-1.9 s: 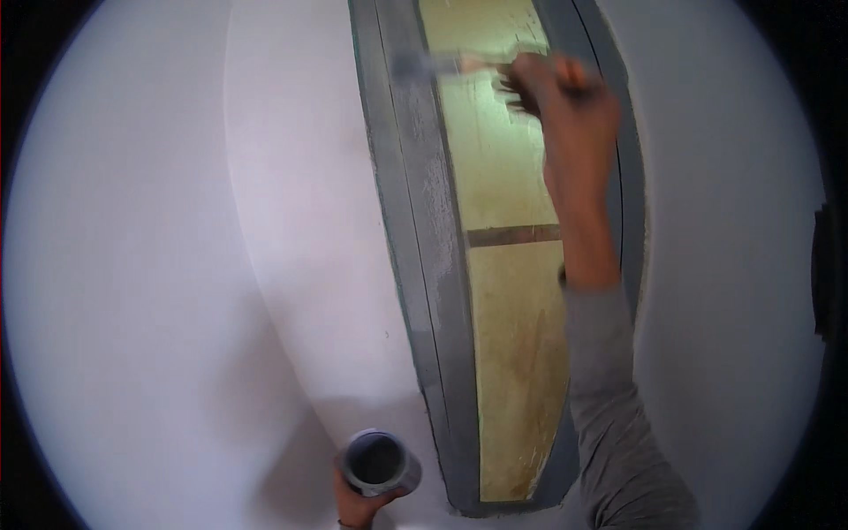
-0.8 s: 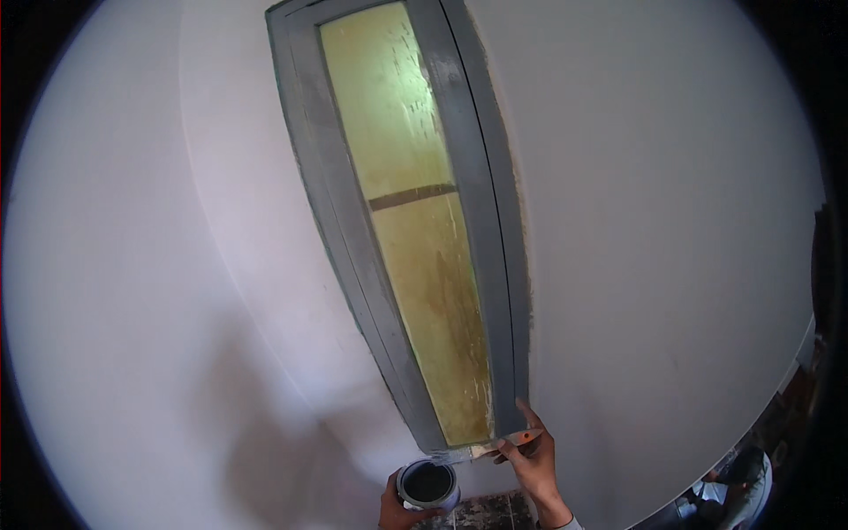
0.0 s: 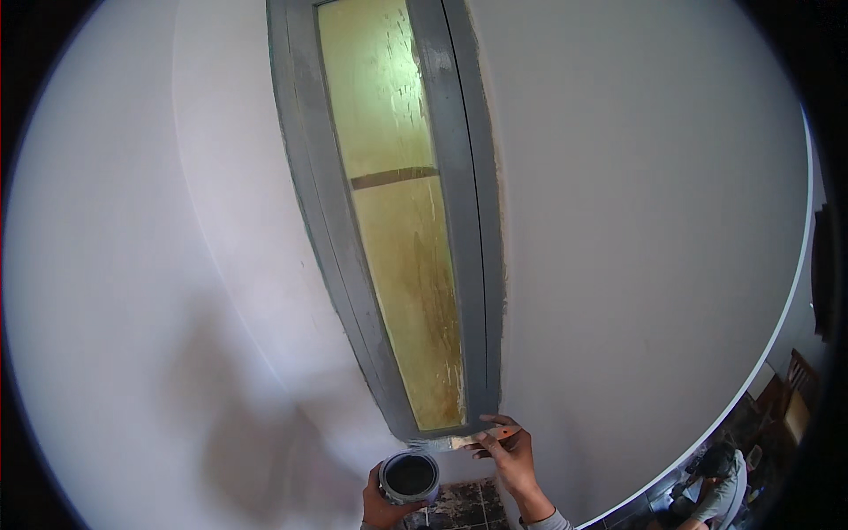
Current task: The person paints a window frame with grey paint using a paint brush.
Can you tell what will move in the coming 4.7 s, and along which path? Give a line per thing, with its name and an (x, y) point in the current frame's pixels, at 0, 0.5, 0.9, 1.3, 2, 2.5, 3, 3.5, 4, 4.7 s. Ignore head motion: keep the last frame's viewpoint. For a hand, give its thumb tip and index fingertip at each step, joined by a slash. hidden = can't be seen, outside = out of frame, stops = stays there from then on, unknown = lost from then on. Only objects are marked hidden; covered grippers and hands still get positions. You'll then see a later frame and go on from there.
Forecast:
small can of grey paint: (409, 478) (405, 450) (382, 456) (378, 452) (415, 450) (421, 432) (431, 402) (430, 384) (407, 339) (406, 341)
paint brush with orange-tipped handle: (464, 441) (480, 398) (488, 393) (497, 378) (428, 435) (424, 418) (453, 389) (477, 354) (492, 70) hidden
left hand: (429, 504)/(391, 461) (424, 479)/(377, 438) (407, 483)/(356, 445) (404, 478)/(347, 441) (426, 475)/(391, 427) (427, 459)/(403, 409) (443, 422)/(417, 391) (443, 406)/(415, 370) (418, 364)/(394, 326) (415, 359)/(393, 330)
right hand: (481, 431)/(478, 430) (500, 390)/(502, 386) (508, 385)/(507, 380) (517, 367)/(518, 361) (434, 439)/(429, 426) (427, 421)/(423, 413) (461, 387)/(460, 383) (481, 350)/(483, 349) (500, 69)/(508, 66) (447, 2)/(450, 0)

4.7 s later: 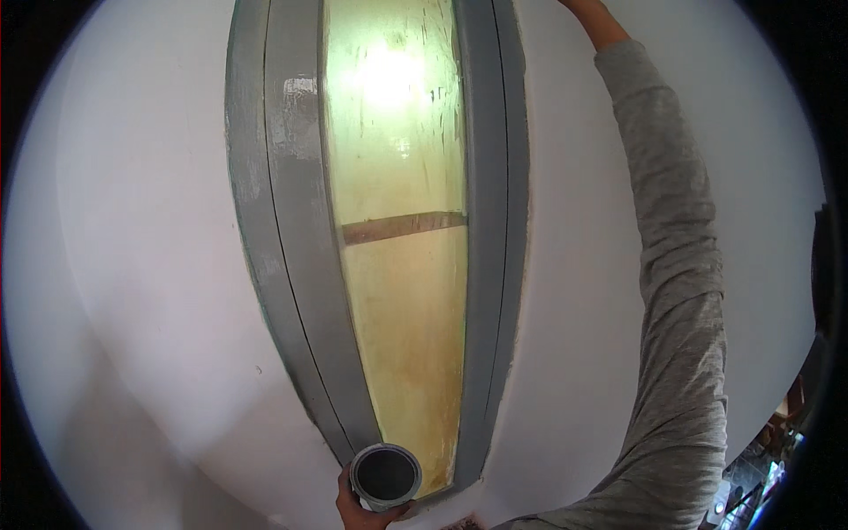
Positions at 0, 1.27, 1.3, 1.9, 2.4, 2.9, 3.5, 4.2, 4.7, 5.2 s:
small can of grey paint: (386, 477) (398, 485) (399, 484) (387, 480) (384, 475) (385, 490) (386, 520) (389, 520) (391, 523) (385, 516)
paint brush with orange-tipped handle: hidden (485, 63) (486, 60) (475, 10) (503, 92) (537, 312) (406, 529) (413, 499) outside (404, 521)
left hand: (408, 500)/(361, 464) (427, 514)/(372, 470) (428, 514)/(373, 469) (417, 504)/(360, 469) (414, 496)/(360, 467) (415, 518)/(352, 477) outside/(348, 502) outside/(351, 505) outside/(361, 506) outside/(353, 498)
right hand: outside (488, 28)/(489, 28) (488, 31)/(490, 32) outside outside (580, 297)/(593, 274) outside/(424, 527) (418, 493)/(417, 487) outside/(402, 529) (408, 528)/(396, 520)

